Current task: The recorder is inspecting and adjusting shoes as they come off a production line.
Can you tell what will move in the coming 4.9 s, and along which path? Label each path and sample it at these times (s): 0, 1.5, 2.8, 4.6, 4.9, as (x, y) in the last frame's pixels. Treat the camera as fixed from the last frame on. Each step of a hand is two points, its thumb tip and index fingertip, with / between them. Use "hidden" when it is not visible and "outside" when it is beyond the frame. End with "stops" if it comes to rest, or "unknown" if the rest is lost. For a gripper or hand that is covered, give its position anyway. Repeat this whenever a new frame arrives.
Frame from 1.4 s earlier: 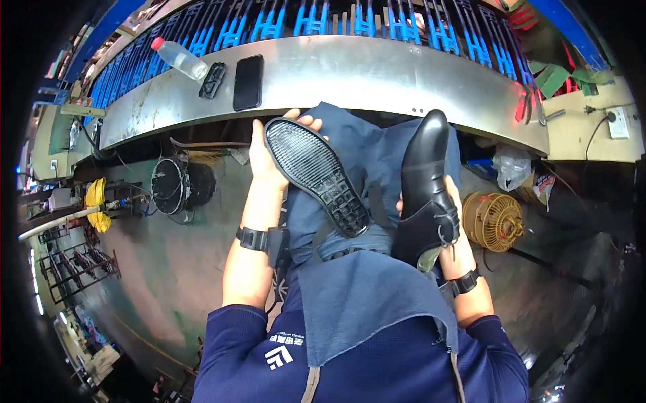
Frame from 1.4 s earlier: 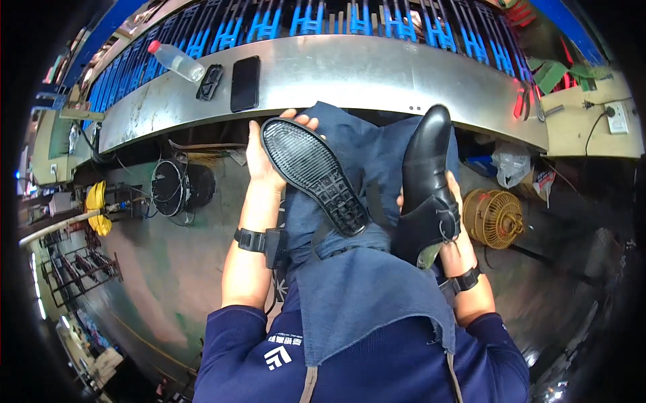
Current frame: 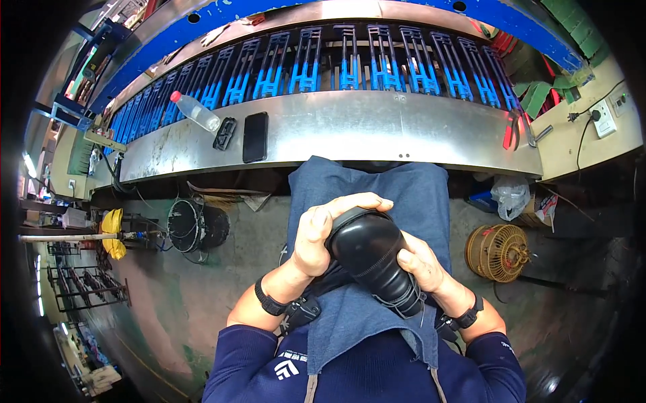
black leather lace-up shoe: (376, 260) (378, 255) (416, 267) (369, 251) (378, 250)
black rubber sole: (343, 218) (374, 205) (415, 221) (367, 182) (371, 180)
left hand: (323, 209)/(377, 201) (367, 243)/(362, 199) (395, 256)/(403, 212) (370, 239)/(357, 201) (391, 230)/(377, 198)
right hand: (398, 253)/(378, 242) (396, 244)/(373, 240) (392, 254)/(392, 230) (374, 246)/(383, 162) (387, 217)/(385, 170)

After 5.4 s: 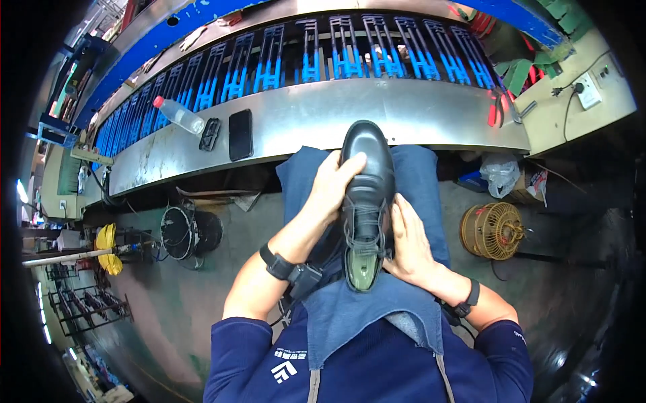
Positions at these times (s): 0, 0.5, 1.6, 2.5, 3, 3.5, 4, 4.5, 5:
black leather lace-up shoe: (365, 196) (366, 165) (382, 162) (384, 189) (405, 200) (423, 191) (391, 190) (362, 192) (381, 189)
black rubber sole: (361, 124) (366, 205) (388, 165) (389, 194) (408, 225) (400, 202) (356, 177) (352, 143) (383, 140)
left hand: (362, 154)/(365, 156) (332, 187)/(338, 164) (389, 174)/(379, 154) (388, 204)/(384, 153) (377, 217)/(379, 172) (393, 220)/(411, 146) (392, 192)/(343, 134) (357, 190)/(353, 163) (387, 182)/(360, 139)
right hand: (382, 250)/(393, 206) (360, 171)/(364, 127) (394, 176)/(401, 154) (404, 190)/(380, 173) (426, 191)/(403, 190) (466, 212)/(425, 171) (415, 236)/(402, 177) (364, 194)/(377, 157) (384, 169)/(386, 132)

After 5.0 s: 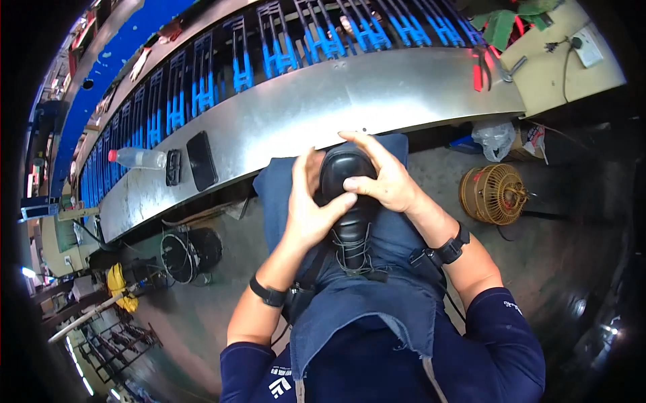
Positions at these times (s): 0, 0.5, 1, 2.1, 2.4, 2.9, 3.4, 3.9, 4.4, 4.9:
black leather lace-up shoe: (350, 207) (348, 193) (329, 204) (305, 99) (236, 64) (225, 46) stops
black rubber sole: (341, 147) (341, 137) (341, 169) (326, 96) hidden hidden hidden hidden hidden hidden
black leather lace-up shoe: hidden hidden hidden hidden hidden hidden hidden hidden (434, 73) (397, 95)
left hand: (355, 197)/(316, 149) (352, 172)/(328, 136) (285, 186)/(316, 181) (283, 87)/(293, 89) (224, 37)/(216, 42) (284, 76)/(266, 60) (312, 97)/(298, 75) (313, 99)/(299, 77) outside unknown
right hand: (348, 185)/(343, 135) (345, 159)/(343, 133) (407, 214)/(393, 187) (420, 92)/(409, 93) (408, 102)/(407, 95) (400, 94)/(400, 86) (474, 15)/(482, 17) (459, 26)/(467, 26) (451, 76)/(437, 74) (423, 130)/(437, 112)

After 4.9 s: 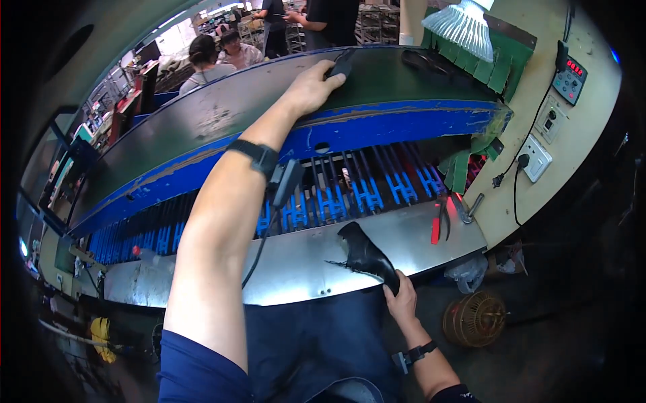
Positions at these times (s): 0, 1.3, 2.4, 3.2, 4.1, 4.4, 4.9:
black leather lace-up shoe: (366, 257) (359, 351) (301, 385) (300, 387) (331, 365) (333, 375) (282, 355)
black rubber sole: (340, 64) (246, 359) hidden (273, 362) (302, 344) (308, 346) (259, 302)
left hand: (344, 78)/(336, 69) (201, 321)/(236, 316) unknown
right hand: (387, 285)/(399, 269) (376, 328)/(341, 343) (316, 381)/(303, 376) (319, 381)/(308, 380) (353, 345)/(320, 350) (358, 346)/(318, 352) (294, 362)/(301, 350)

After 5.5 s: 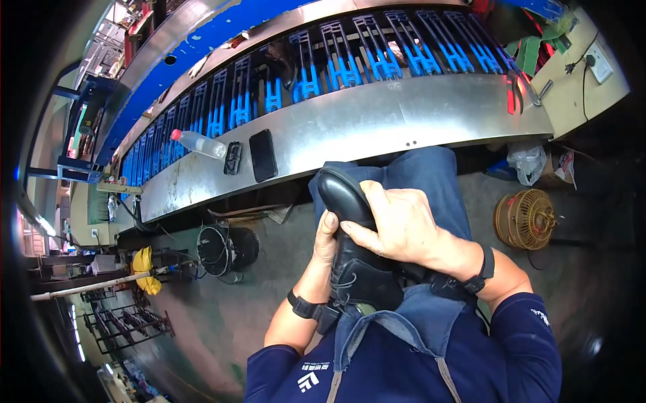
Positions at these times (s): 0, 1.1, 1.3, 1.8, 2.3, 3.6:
black leather lace-up shoe: (355, 247) (382, 186) (384, 170) (386, 155) (389, 153) (444, 235)
black rubber sole: (343, 178) (392, 225) (394, 226) (390, 185) (391, 180) (413, 245)
left hand: (331, 215)/(357, 195) (390, 239)/(382, 211) (388, 235)/(382, 210) (390, 190)/(377, 178) (391, 187)/(382, 165) (402, 246)/(427, 185)
right hand: (347, 230)/(367, 191) (379, 190)/(380, 159) (400, 177)/(398, 156) (396, 192)/(402, 169) (398, 186)/(401, 159) (479, 218)/(432, 188)

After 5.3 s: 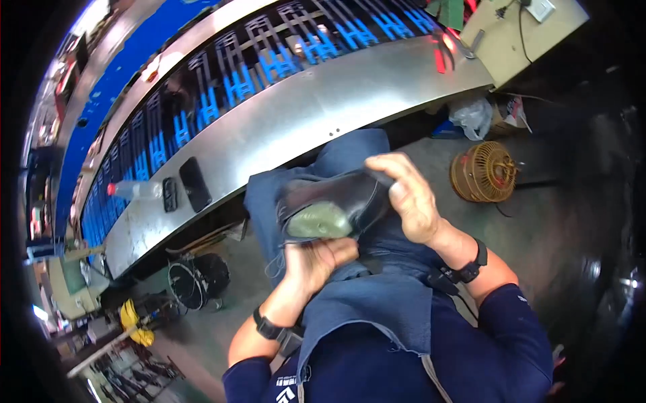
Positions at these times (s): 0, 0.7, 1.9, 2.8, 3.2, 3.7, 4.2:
black leather lace-up shoe: (333, 205) (380, 180) (225, 57) (225, 57) (225, 57) (225, 57) hidden
black leather lace-up shoe: hidden hidden hidden hidden (402, 12) (386, 59) (374, 56)
left hand: (305, 222)/(330, 214) (366, 235)/(349, 190) (270, 81)/(258, 68) (327, 94)/(317, 77) (308, 97)/(296, 81) (384, 17)/outside outside
right hand: (387, 189)/(372, 167) (402, 153)/(387, 164) (393, 65)/(394, 61) (454, 8)/(466, 4) (391, 14)/(408, 7) (403, 88)/(417, 70) (392, 91)/(403, 70)

